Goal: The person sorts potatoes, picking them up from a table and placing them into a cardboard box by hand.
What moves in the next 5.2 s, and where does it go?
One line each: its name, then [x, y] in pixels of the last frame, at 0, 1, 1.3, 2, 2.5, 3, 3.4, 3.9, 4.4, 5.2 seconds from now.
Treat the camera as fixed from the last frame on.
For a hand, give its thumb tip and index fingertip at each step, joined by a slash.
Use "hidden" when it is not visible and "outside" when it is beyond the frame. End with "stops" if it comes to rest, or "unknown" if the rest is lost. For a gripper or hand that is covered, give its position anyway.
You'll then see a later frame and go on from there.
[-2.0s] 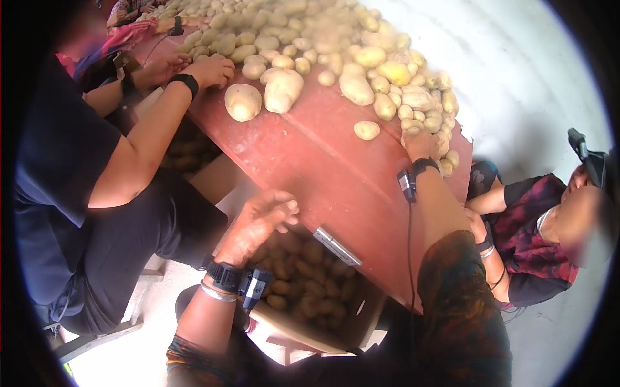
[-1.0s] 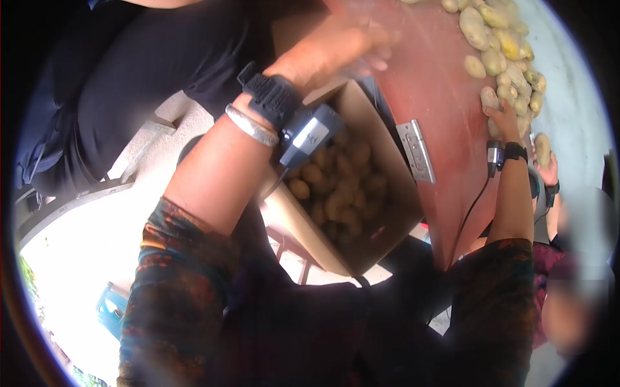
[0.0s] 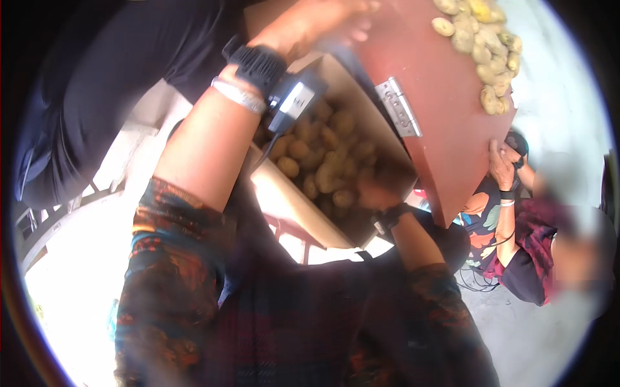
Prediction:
pair of small yellow potatoes: [452, 34] [452, 34] [441, 28] [456, 31] [447, 79] [326, 103] [316, 122] hidden hidden hidden
left hand: [372, 5]/[373, 10] [391, 14]/[387, 22] [392, 19]/[388, 26] [388, 15]/[385, 24] outside outside outside outside/[377, 6] [379, 7]/[379, 14] [384, 14]/[380, 21]
right hand: [358, 202]/[346, 188] [463, 59]/[468, 52] [454, 31]/[453, 13] [463, 16]/[463, 23] [461, 90]/[446, 60] [329, 109]/[323, 104] [323, 126]/[318, 130] [485, 90]/[480, 91] [498, 97]/[505, 99] [493, 78]/[498, 72]

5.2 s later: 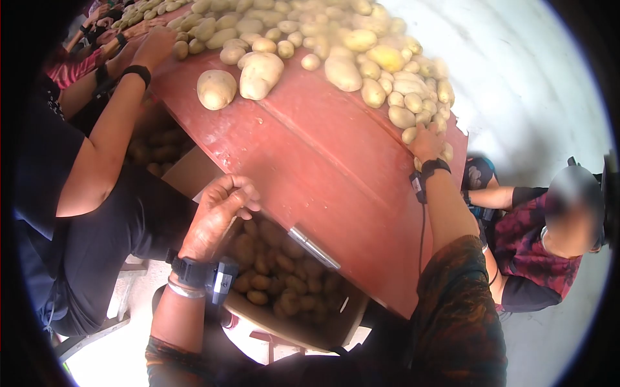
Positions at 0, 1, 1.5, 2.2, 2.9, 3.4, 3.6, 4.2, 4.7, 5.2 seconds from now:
large pale potato: [343, 73] [336, 66] [334, 83] [270, 112] stops
oblong and round potato pair: hidden hidden hidden hidden hidden hidden [317, 44] [316, 73] [311, 121] [305, 147]
left hand: [248, 185]/[254, 186] [241, 172]/[247, 173] [248, 172]/[253, 175] [251, 173]/[256, 175] [245, 171]/[259, 174] [243, 163]/[250, 161] [242, 162]/[250, 161] [245, 158]/[251, 160] [254, 187]/[260, 183] [222, 169]/[252, 175]
right hand: [414, 137]/[418, 126] [335, 81]/[338, 58] [334, 99]/[337, 71] [281, 112]/[279, 112] [364, 83]/[375, 73] [323, 54]/[332, 43] [310, 46]/[319, 33] [303, 78]/[308, 70] [322, 136]/[311, 130] [301, 148]/[304, 123]

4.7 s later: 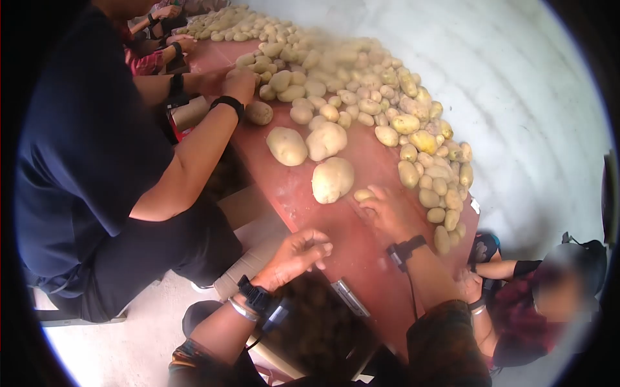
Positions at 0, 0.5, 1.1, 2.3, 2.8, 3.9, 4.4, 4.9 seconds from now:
oblong and round potato pair: [365, 197] [361, 219] [301, 233] [307, 237] [307, 230] [311, 232] [294, 241] [276, 251]
handful of small round potatoes: hidden hidden hidden [340, 118] [335, 116] [364, 146] [372, 213] [337, 320]
left hand: [327, 246]/[328, 242] [311, 229]/[324, 235] [285, 219]/[317, 222] [304, 221]/[321, 238] [305, 216]/[317, 233] [314, 220]/[323, 232] [295, 226]/[305, 226] [275, 229]/[285, 230]
right hand: [371, 210]/[365, 205] [359, 220]/[363, 200] [303, 243]/[315, 222] [336, 109]/[342, 103] [330, 113]/[332, 104] [358, 148]/[359, 132] [366, 218]/[368, 198] [341, 321]/[332, 299]

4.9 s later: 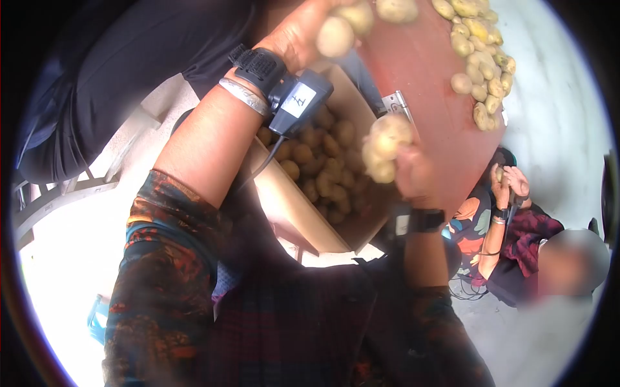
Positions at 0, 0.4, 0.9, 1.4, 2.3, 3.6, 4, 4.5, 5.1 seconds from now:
oblong and round potato pair: [345, 27] [346, 25] [352, 44] [365, 116] [337, 152] hidden hidden hidden hidden
handful of small round potatoes: [387, 147] [345, 159] [353, 162] hidden hidden hidden hidden hidden hidden
left hand: outside/[362, 6] outside/[361, 10] [367, 7]/[373, 25] [408, 106]/[394, 112] [409, 113]/[384, 128] [383, 52]/[374, 64] [389, 63]/[383, 71] [381, 60]/[375, 68] [379, 61]/[372, 71]
right hand: [398, 144]/[386, 117] [346, 137]/[346, 134] [357, 147]/[354, 141] [391, 118]/[382, 92] [356, 150]/[347, 128] [387, 153]/[386, 131] [468, 68]/[458, 57] [468, 24]/[469, 31] [457, 34]/[466, 37]

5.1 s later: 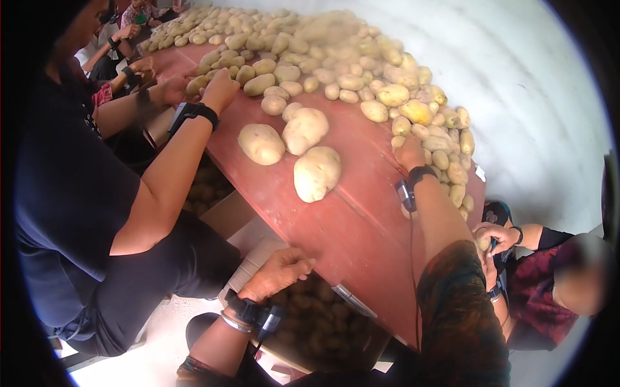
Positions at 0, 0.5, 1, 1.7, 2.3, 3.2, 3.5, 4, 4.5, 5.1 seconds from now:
oblong tan potato: [399, 144] [370, 173] [355, 190] [355, 190] [355, 190] [342, 228] [345, 224] [347, 224] [349, 232] [352, 308]
oval pale yellow potato: [375, 110] [375, 110] [375, 110] [372, 111] [363, 131] [371, 245] [353, 348] [337, 364] hidden hidden
left hand: [312, 259]/[311, 265] [312, 256]/[307, 269] [308, 251]/[299, 269] [308, 251]/[304, 271] [308, 250]/[298, 270] [335, 267]/[332, 260] [337, 276]/[334, 254] [338, 275]/[336, 255] [345, 273]/[337, 241] [322, 254]/[324, 250]
right hand: [394, 142]/[405, 136] [382, 161]/[385, 155] [373, 113]/[382, 102] [370, 107]/[384, 107] [368, 136]/[368, 117] [379, 254]/[383, 221] [369, 350]/[362, 321] [353, 359]/[346, 342] [365, 307]/[371, 281] [350, 337]/[347, 303]

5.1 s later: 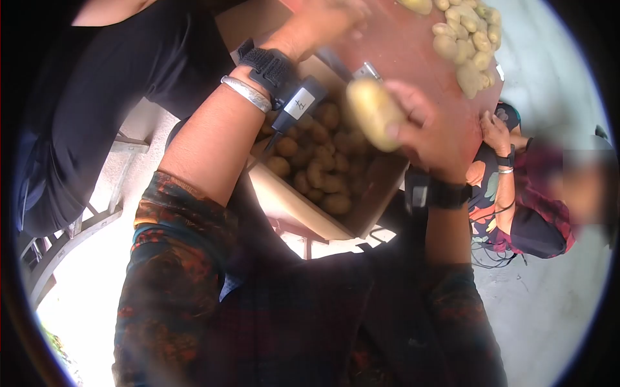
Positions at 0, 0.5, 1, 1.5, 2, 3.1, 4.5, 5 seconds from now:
blemished yellow potato: [416, 5] [416, 5] [416, 5] [397, 2] [393, 42] hidden hidden hidden
left hand: [364, 15]/[365, 16] [372, 28]/[370, 25] [343, 25]/[339, 23] [331, 22]/[325, 22] [326, 11]/[317, 16] [323, 19]/[323, 19] [300, 113]/[297, 109] [309, 114]/[306, 108]
right hand: [389, 126]/[385, 83] [369, 170]/[371, 159] [422, 25]/[422, 25] [401, 12]/outside [397, 44]/[392, 40] [367, 186]/[354, 157] [421, 176]/[408, 165] [553, 254]/[555, 256]

